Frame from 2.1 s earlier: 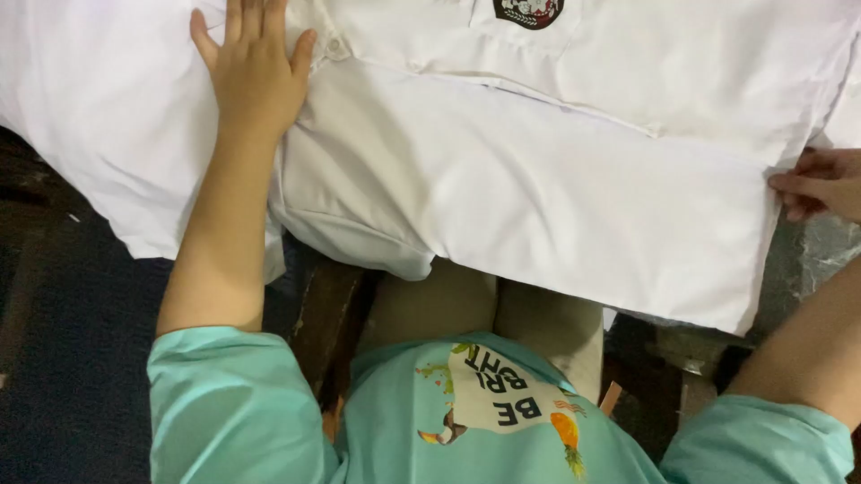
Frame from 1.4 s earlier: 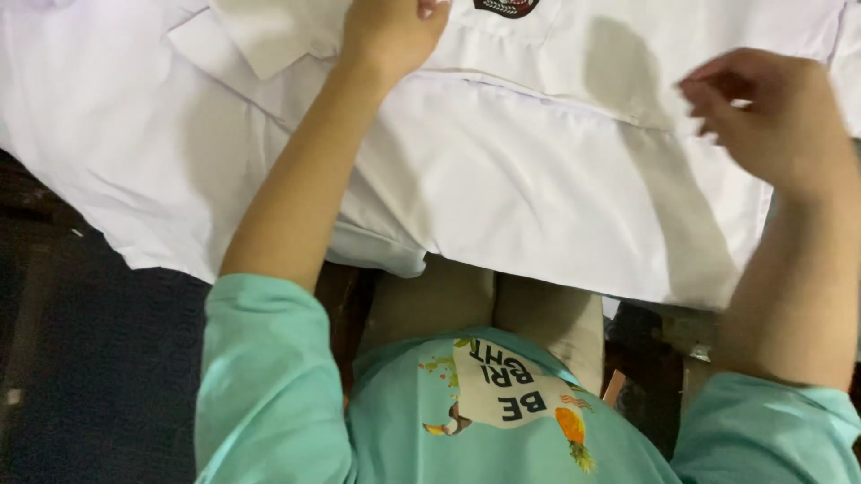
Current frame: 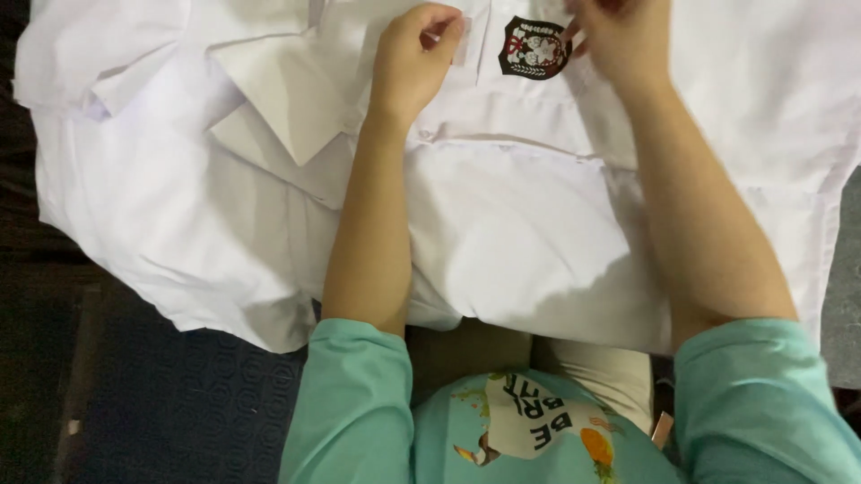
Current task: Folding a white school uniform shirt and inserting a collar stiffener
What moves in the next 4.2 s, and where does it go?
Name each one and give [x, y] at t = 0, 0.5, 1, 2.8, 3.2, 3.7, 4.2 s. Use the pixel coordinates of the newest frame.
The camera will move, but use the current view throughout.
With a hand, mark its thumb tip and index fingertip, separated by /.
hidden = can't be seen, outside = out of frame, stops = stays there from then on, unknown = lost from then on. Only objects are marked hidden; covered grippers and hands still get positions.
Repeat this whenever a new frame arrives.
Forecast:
white school uniform shirt with pocket badge: [538, 155] [538, 155] [538, 155] [561, 150] [566, 152] stops
left hand: [459, 21]/[464, 22] [443, 21]/[453, 26] [444, 42]/[454, 40] [494, 131]/[513, 116] [505, 138]/[505, 138] [504, 134]/[521, 132] [505, 135]/[516, 134]

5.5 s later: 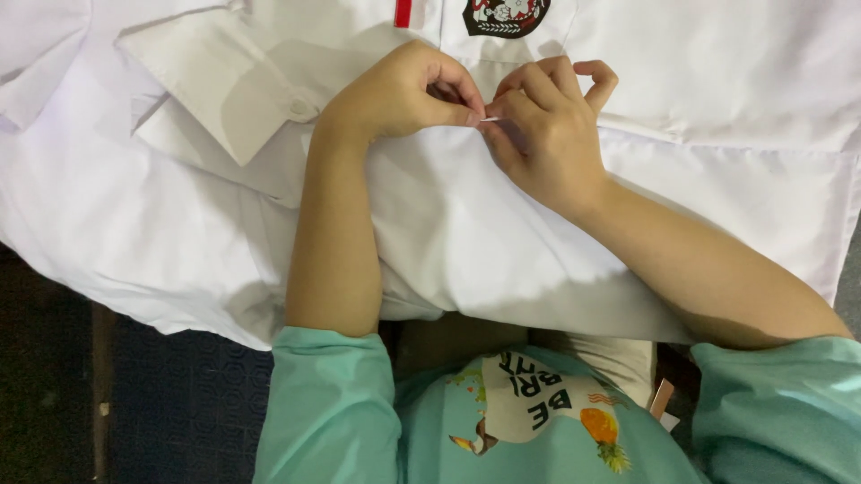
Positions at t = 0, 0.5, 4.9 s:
left hand: [480, 123]/[482, 121] [473, 98]/[468, 98] [408, 17]/outside

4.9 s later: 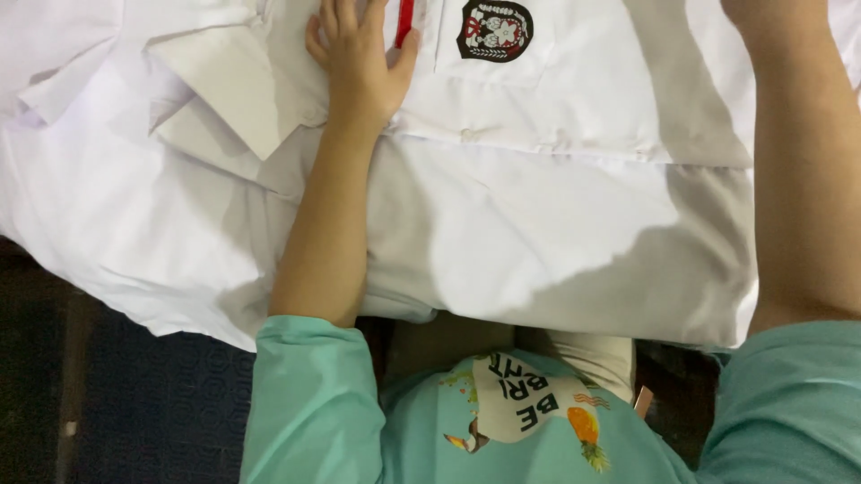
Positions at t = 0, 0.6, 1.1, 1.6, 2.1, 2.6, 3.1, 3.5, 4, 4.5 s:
white school uniform shirt with pocket badge: [525, 141] [535, 145] [543, 151] [554, 154] [546, 179] [542, 192] [550, 182] [556, 169] [541, 132] [542, 128]
left hand: [410, 35]/outside [406, 31]/[400, 14] [319, 198]/[296, 196] [283, 196]/[270, 216] [292, 220]/[261, 236] [263, 227]/[260, 252] [266, 237]/[238, 242] [455, 202]/[454, 188] [536, 151]/[540, 134] [541, 133]/[544, 127]

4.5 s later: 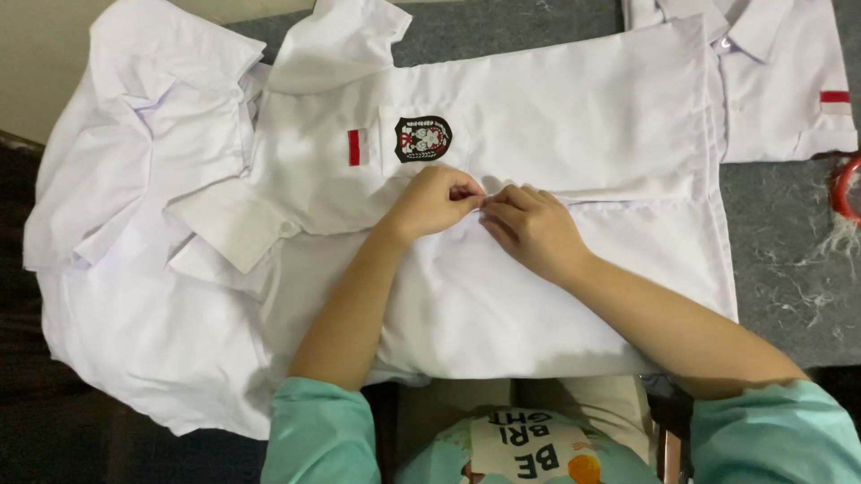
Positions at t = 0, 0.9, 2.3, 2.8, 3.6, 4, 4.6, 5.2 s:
left hand: [481, 205]/[483, 200] [478, 203]/[483, 198] [482, 200]/[484, 197] [483, 205]/[485, 200] [478, 220]/[477, 213] [476, 221]/[479, 214] [479, 216]/[485, 194] [389, 225]/[362, 189]
right hand: [489, 223]/[490, 213] [490, 223]/[487, 214] [490, 211]/[496, 213] [490, 210]/[500, 216] [493, 206]/[504, 212] [494, 204]/[499, 215] [487, 203]/[494, 215] [618, 223]/[630, 181]

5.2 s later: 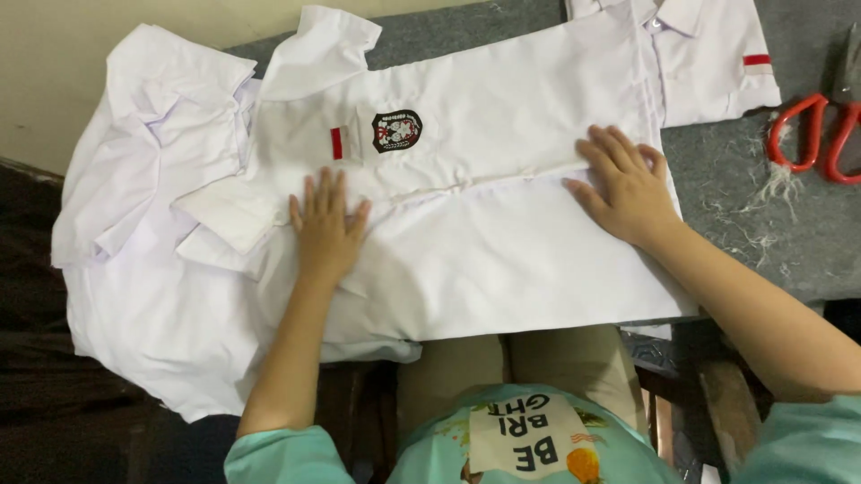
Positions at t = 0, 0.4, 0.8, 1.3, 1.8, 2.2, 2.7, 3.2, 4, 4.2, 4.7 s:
white school uniform shirt with pocket badge: [451, 188] [450, 189] [443, 184] [438, 188] [435, 192] stops
left hand: [368, 204]/[343, 175] [304, 212]/[291, 187] [455, 209]/[456, 174] [521, 168]/[524, 164] [520, 169]/[522, 159] [516, 172]/[519, 162] [515, 172]/[519, 164] [517, 174]/[521, 166] [520, 181]/[523, 174] [517, 183]/[513, 170] [521, 190]/[512, 183]
right hand: [571, 185]/[579, 148] [618, 180]/[626, 143] [582, 199]/[579, 183] [533, 191]/[530, 183] [521, 182]/[524, 179] [522, 181]/[523, 174] [523, 185]/[523, 177] [526, 178]/[530, 174] stops

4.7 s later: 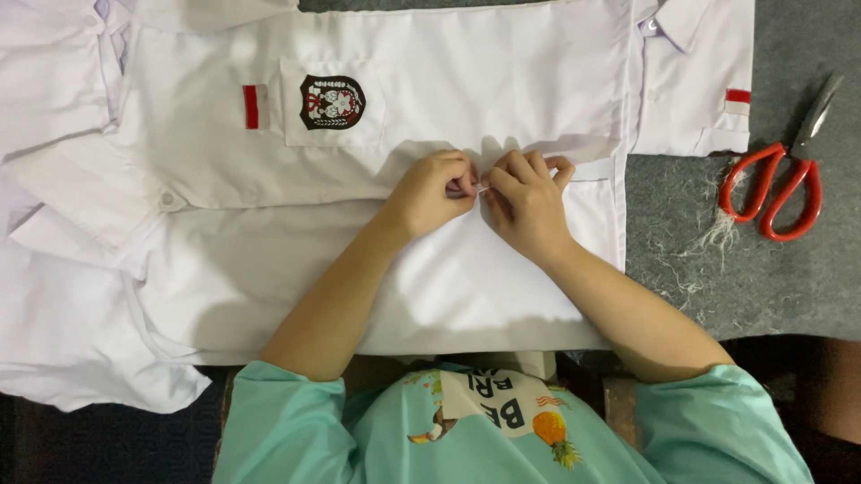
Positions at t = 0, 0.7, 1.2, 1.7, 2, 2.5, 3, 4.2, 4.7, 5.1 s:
white school uniform shirt with pocket badge: [381, 196] [368, 196] [369, 194] [370, 180] [372, 178] [376, 196] [376, 196] [376, 204] [396, 185] [350, 207]
left hand: [477, 202]/[468, 193] [481, 197]/[483, 179] [495, 215]/[503, 190] [569, 184]/[583, 162] [581, 179]/[585, 174] [288, 188]/[231, 159] [235, 205]/[188, 180] [139, 251]/[139, 272] [157, 253]/[142, 252] [88, 217]/[23, 201]
right hand: [490, 190]/[492, 190] [548, 198]/[548, 179] [624, 205]/[625, 199] [599, 202]/[608, 192] [598, 196]/[606, 195] [598, 183]/[634, 160] [604, 187]/[634, 157] [599, 182]/[617, 206] [677, 148]/[685, 152] [432, 187]/[433, 179]

